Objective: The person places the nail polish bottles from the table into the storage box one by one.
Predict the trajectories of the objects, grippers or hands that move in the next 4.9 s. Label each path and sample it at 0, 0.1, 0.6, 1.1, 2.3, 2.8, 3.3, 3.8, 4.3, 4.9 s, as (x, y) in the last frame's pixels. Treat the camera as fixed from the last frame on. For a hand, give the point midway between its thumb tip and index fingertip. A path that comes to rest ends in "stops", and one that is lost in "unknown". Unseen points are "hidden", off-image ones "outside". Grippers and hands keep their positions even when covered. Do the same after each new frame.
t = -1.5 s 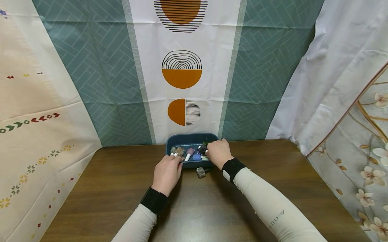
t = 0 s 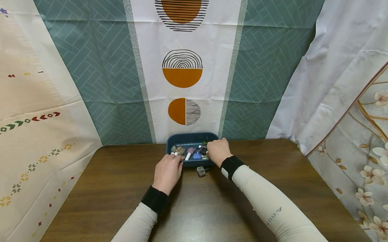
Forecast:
right hand: (207, 154) (207, 154) (208, 153) (206, 151) (197, 157) (197, 161) (199, 168) (201, 173) stops

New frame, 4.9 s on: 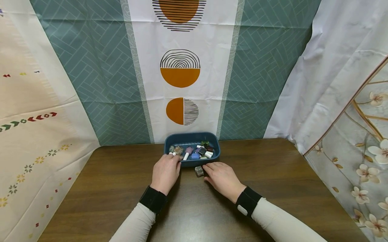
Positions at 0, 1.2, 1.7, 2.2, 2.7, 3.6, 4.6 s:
silver-gray nail polish bottle: (200, 171) (201, 171) (200, 171) (200, 172) (201, 171) (199, 159) (199, 149)
right hand: (202, 173) (204, 174) (205, 174) (205, 174) (205, 173) (204, 162) (203, 153)

